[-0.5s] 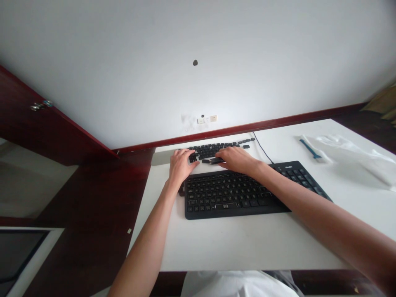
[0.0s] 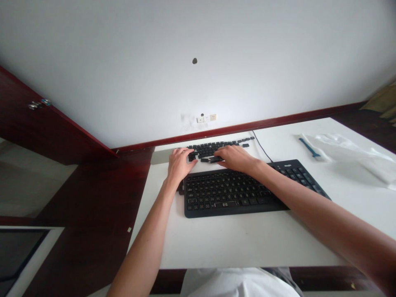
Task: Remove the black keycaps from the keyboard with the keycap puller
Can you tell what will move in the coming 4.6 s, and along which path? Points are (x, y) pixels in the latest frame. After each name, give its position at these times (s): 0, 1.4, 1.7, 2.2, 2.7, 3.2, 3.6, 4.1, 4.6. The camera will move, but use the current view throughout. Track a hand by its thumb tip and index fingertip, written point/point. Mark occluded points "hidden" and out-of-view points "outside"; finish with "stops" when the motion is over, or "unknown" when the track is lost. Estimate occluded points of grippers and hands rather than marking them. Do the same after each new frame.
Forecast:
black keycap puller: (214, 159) (229, 145) (260, 154) (259, 161) (256, 173) (255, 175) (269, 187) (265, 185) (260, 189)
black keycap: (192, 157) hidden hidden (213, 157) stops
left hand: (196, 159)/(195, 151) (203, 162)/(205, 159) (224, 177)/(227, 174) (246, 208)/(245, 197) (245, 204)/(243, 201) (244, 204)/(242, 199) (246, 204)/(243, 200) (244, 203)/(243, 199) (248, 203)/(242, 199)
right hand: (219, 162)/(216, 158) (222, 148)/(228, 153) (248, 149)/(247, 161) (261, 145)/(256, 164) (248, 168)/(250, 177) (244, 172)/(256, 184) (259, 177)/(271, 190) (254, 175)/(267, 190) (251, 181)/(263, 194)

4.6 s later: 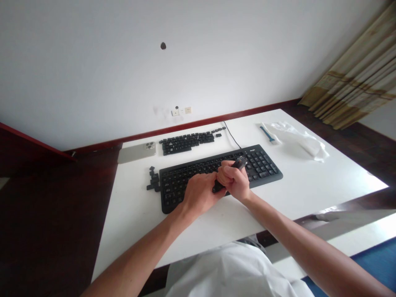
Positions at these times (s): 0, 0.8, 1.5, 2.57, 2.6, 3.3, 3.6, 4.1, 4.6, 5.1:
black keycap puller: (231, 173) (235, 179) (252, 129) (243, 137) (243, 137) (243, 137) (242, 137) (242, 138) (248, 138) (256, 166)
left hand: (223, 188)/(217, 186) (227, 189)/(232, 171) (227, 197)/(228, 175) (201, 153)/(198, 153) (202, 153)/(199, 153) (197, 150)/(196, 151) (195, 148)/(194, 151) (201, 149)/(199, 148) (231, 189)/(228, 180) (227, 187)/(226, 185)
right hand: (223, 167)/(234, 177) (220, 181)/(231, 192) (234, 127)/(249, 139) (235, 136)/(246, 144) (235, 136)/(246, 144) (234, 136)/(246, 144) (233, 136)/(246, 144) (233, 137)/(246, 145) (233, 133)/(244, 143) (244, 159)/(254, 173)

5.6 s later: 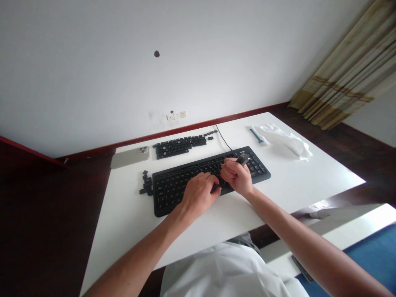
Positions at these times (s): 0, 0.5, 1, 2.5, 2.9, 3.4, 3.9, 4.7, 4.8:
black keycap puller: (236, 167) (235, 166) (235, 166) (233, 166) (234, 165) (237, 167) (240, 166) (243, 180) (241, 180)
right hand: (225, 163)/(236, 174) (225, 162)/(236, 171) (225, 164)/(238, 172) (222, 163)/(234, 172) (224, 160)/(231, 170) (224, 165)/(234, 175) (230, 157)/(239, 170) (233, 172)/(240, 189) (231, 170)/(239, 185)

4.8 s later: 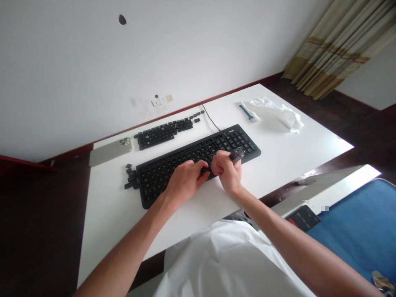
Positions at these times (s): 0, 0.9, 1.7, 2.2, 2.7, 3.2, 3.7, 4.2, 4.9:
black keycap puller: (227, 162) (219, 154) (208, 164) (206, 168) (208, 141) (210, 120) (217, 117) (216, 120) (214, 121)
black keycap: hidden hidden hidden hidden hidden (200, 169) (192, 158) (174, 142) (174, 136)
left hand: (206, 172)/(207, 168) (210, 172)/(206, 170) (210, 171)/(207, 161) (211, 170)/(213, 152) (217, 171)/(211, 150) (207, 173)/(208, 167) (195, 162)/(197, 157) (180, 143)/(180, 144) (178, 137)/(178, 138)
right hand: (216, 152)/(226, 167) (210, 147)/(221, 157) (194, 162)/(210, 170) (190, 172)/(207, 176) unknown

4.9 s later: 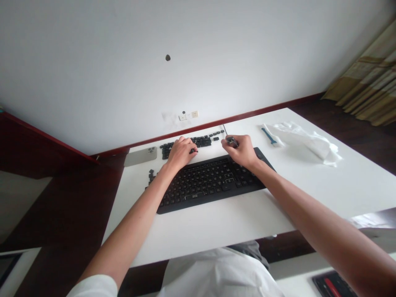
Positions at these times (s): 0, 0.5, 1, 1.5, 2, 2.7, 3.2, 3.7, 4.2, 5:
black keycap puller: (231, 143) (231, 142) (232, 142) (254, 156) (245, 170) (247, 169) (249, 169) (249, 171) (246, 171) (244, 165)
left hand: (197, 152)/(196, 153) (197, 152)/(197, 150) (228, 190)/(227, 179) (228, 190)/(227, 188) stops
right hand: (224, 143)/(235, 149) (224, 143)/(235, 149) (224, 141)/(237, 148) (235, 151)/(249, 165) (234, 160)/(243, 175) (236, 160)/(244, 175) (235, 160)/(245, 174) (234, 161)/(244, 176) (234, 161)/(244, 175) (233, 155)/(245, 168)

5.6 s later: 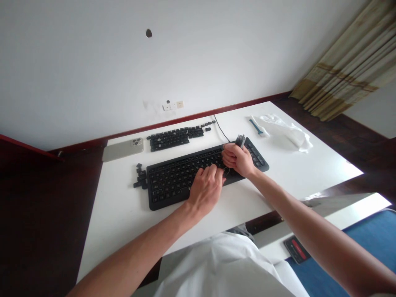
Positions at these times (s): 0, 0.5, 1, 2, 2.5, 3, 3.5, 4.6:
black keycap puller: (236, 153) (253, 172) (249, 171) (237, 162) (237, 166) (258, 164) hidden (235, 124)
left hand: (223, 178)/(221, 177) (224, 179)/(221, 177) (223, 178)/(222, 176) (225, 178)/(222, 174) (226, 179)/(229, 163) (228, 177)/(227, 161) (230, 179)/(227, 160) (193, 147)/(195, 146)
right hand: (223, 145)/(235, 156) (245, 161)/(252, 177) (242, 158)/(245, 174) (226, 151)/(235, 164) (219, 163)/(229, 176) (232, 155)/(242, 173) unknown

